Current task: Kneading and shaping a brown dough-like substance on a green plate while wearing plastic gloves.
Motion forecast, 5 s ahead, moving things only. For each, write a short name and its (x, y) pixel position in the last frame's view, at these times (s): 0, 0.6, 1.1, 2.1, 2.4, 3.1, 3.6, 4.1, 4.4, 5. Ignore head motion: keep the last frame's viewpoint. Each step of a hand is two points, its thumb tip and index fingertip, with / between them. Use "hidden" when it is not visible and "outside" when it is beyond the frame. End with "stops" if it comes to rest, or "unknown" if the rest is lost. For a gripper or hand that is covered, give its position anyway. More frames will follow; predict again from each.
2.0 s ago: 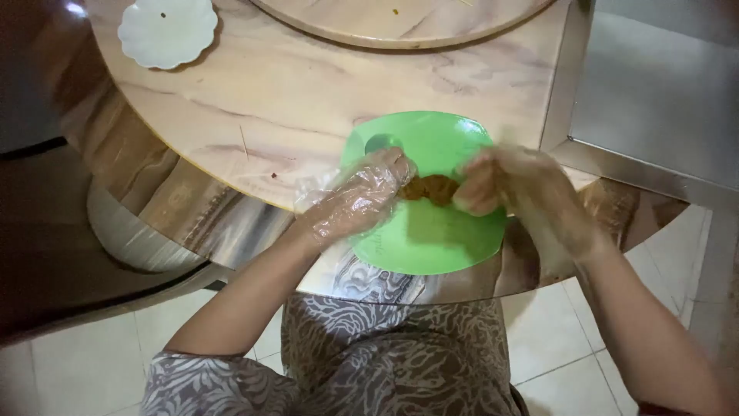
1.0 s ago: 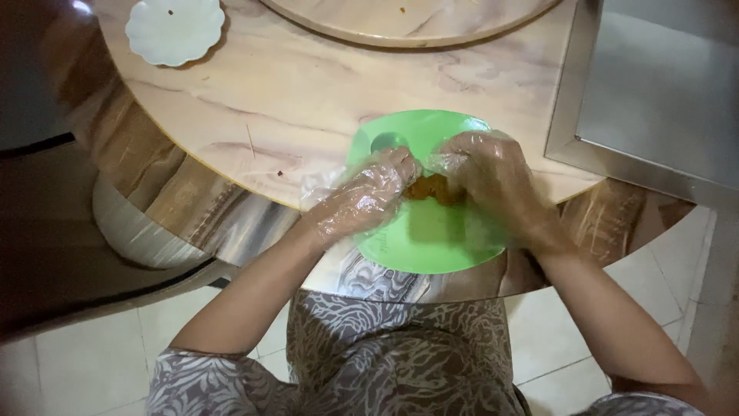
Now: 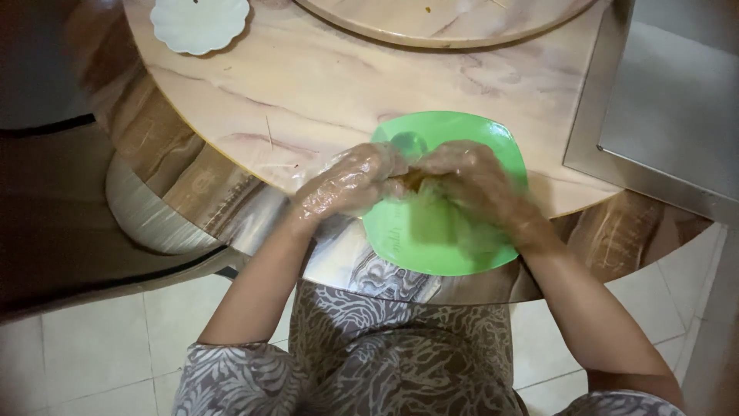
brown dough: (412, 180) (405, 188) (428, 196) (453, 196) (444, 202) (453, 193) (447, 189) (437, 189) (450, 189) (435, 184)
left hand: (401, 190)/(409, 173) (344, 106)/(410, 57) (323, 98)/(366, 49) (421, 224)/(432, 184) (455, 201)/(447, 196) (441, 206)/(438, 199) (422, 186)/(429, 177) (430, 197)/(433, 177) (423, 206)/(434, 169) (428, 213)/(437, 183)
right hand: (421, 183)/(415, 176) (436, 191)/(404, 166) (423, 246)/(425, 195) (485, 230)/(491, 206) (446, 247)/(441, 191) (455, 192)/(457, 196) (467, 181)/(455, 165) (464, 209)/(455, 210) (522, 203)/(503, 173) (444, 194)/(448, 191)

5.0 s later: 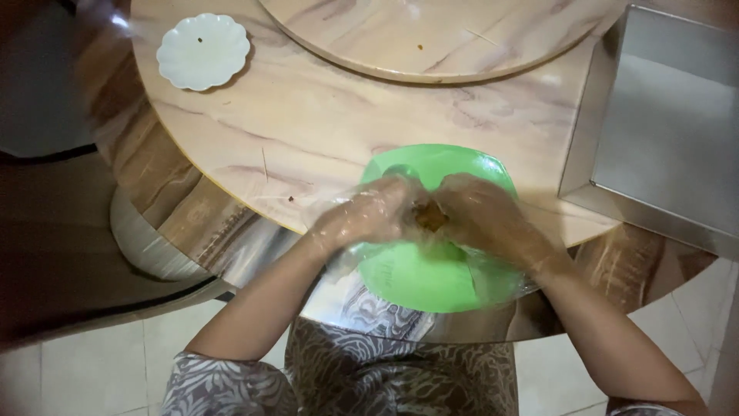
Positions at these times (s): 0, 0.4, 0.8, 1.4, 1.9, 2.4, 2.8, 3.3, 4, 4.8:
brown dough: (430, 216) (433, 215) (437, 226) (437, 221) (444, 223) (444, 222) (445, 221) (426, 220) (423, 210) (438, 217)
left hand: (422, 246)/(432, 215) (429, 233)/(441, 209) (433, 208)/(428, 204) (431, 238)/(427, 221) (418, 246)/(433, 203) (414, 247)/(438, 208) (414, 243)/(438, 208) (409, 236)/(434, 212) (415, 226)/(428, 202) (438, 200)/(425, 200)
right hand: (439, 226)/(443, 224) (447, 227)/(443, 213) (450, 216)/(439, 199) (445, 225)/(446, 231) (533, 166)/(555, 122) (577, 113)/(667, 41) (504, 212)/(512, 151) (446, 223)/(449, 216) (430, 218)/(436, 217) (457, 223)/(448, 203)

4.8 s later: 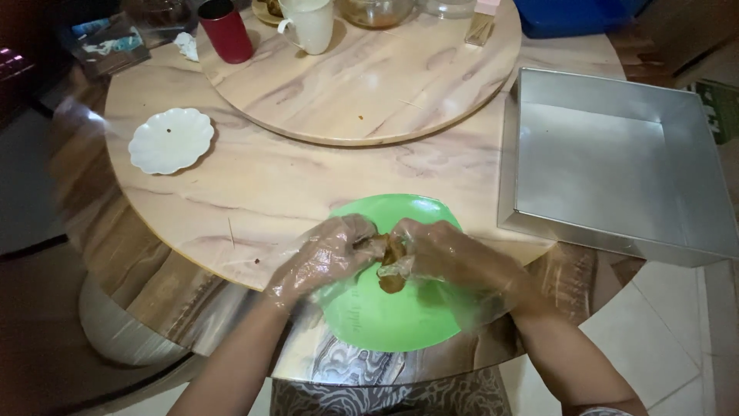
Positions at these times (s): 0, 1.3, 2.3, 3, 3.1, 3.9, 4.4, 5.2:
brown dough: (390, 262) (382, 273) (377, 275) (385, 266) (381, 265) (391, 257) (387, 268) (384, 269)
left hand: (384, 247)/(376, 248) (381, 274)/(390, 264) (389, 284)/(387, 264) (387, 274)/(386, 264) (378, 286)/(380, 265) (372, 260)/(387, 241) (388, 294)/(392, 252) (362, 263)/(388, 257)
right hand: (404, 265)/(396, 248) (381, 277)/(377, 259) (396, 278)/(387, 268) (381, 270)/(396, 274) (390, 273)/(402, 273) (404, 275)/(374, 225) (406, 277)/(391, 261) (401, 258)/(397, 266)

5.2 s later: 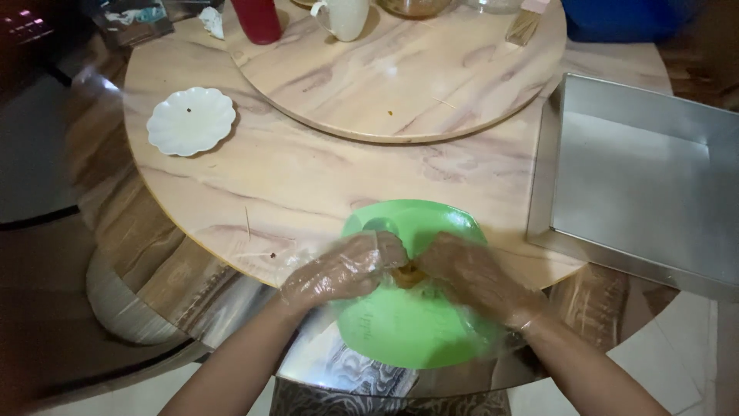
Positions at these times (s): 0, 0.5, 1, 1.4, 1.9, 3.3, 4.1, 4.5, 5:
left hand: (384, 267)/(411, 263) (402, 284)/(403, 264) (406, 299)/(404, 264) (401, 270)/(407, 262) (408, 287)/(405, 256) (400, 296)/(406, 264) (392, 292)/(399, 271) (403, 291)/(402, 265) (412, 298)/(409, 271)
right hand: (426, 265)/(419, 273) (412, 291)/(399, 260) (412, 292)/(410, 280) (415, 291)/(419, 283) (421, 267)/(419, 259) (431, 279)/(413, 251) (408, 283)/(407, 271) (414, 301)/(417, 277) (423, 276)/(423, 275)

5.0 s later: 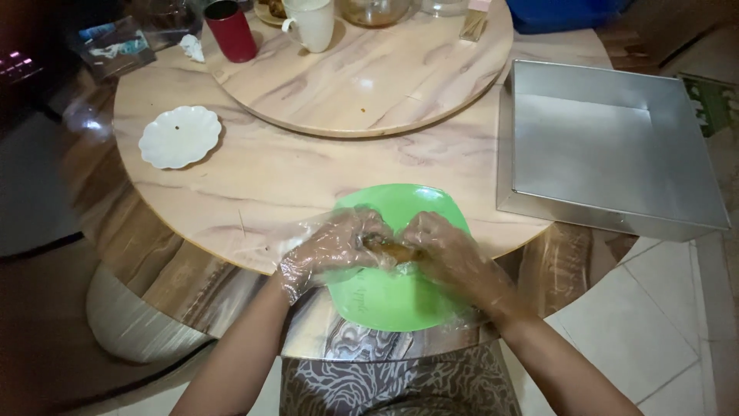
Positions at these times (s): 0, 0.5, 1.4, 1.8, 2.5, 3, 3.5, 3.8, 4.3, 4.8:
left hand: (394, 259)/(391, 240) (390, 267)/(388, 251) (388, 273)/(386, 246) (392, 271)/(394, 248) (390, 269)/(392, 237) (405, 267)/(405, 248) (394, 258)/(391, 248) (394, 252)/(391, 251) (395, 268)/(397, 240) (391, 249)/(393, 251)
right hand: (405, 247)/(406, 247) (411, 246)/(406, 247) (409, 252)/(400, 232) (399, 274)/(387, 239) (422, 264)/(400, 243) (428, 256)/(414, 243) (406, 256)/(392, 234) (396, 256)/(386, 246) (416, 264)/(408, 244) (446, 246)/(407, 238)

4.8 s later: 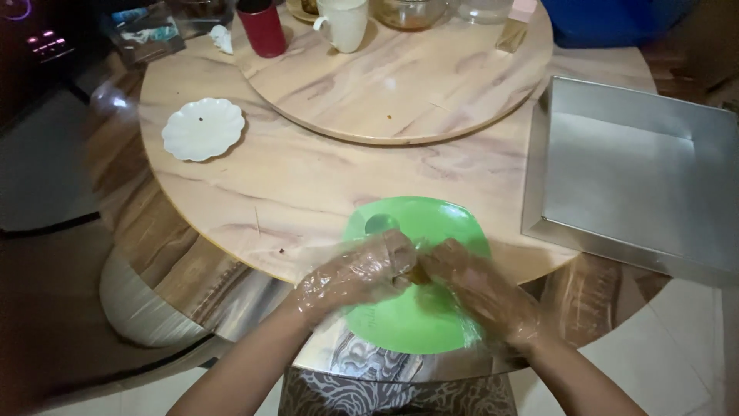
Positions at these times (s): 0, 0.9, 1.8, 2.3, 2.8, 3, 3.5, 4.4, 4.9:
brown dough: (418, 274) (424, 277) (423, 274) (415, 252) (400, 255) (403, 254) (399, 250) (414, 258) (412, 258)
left hand: (408, 268)/(410, 270) (404, 279)/(400, 274) (428, 291)/(423, 264) (400, 263)/(399, 254) (399, 263)/(402, 251) (395, 261)/(399, 254) (403, 261)/(403, 243) (393, 267)/(399, 257) (387, 265)/(393, 260)
right hand: (465, 269)/(424, 256) (454, 316)/(432, 292) (441, 280)/(420, 278) (464, 284)/(440, 246) (411, 260)/(406, 249) (413, 252)/(406, 255) (413, 269)/(406, 252) (431, 258)/(416, 250) (428, 257)/(414, 248)

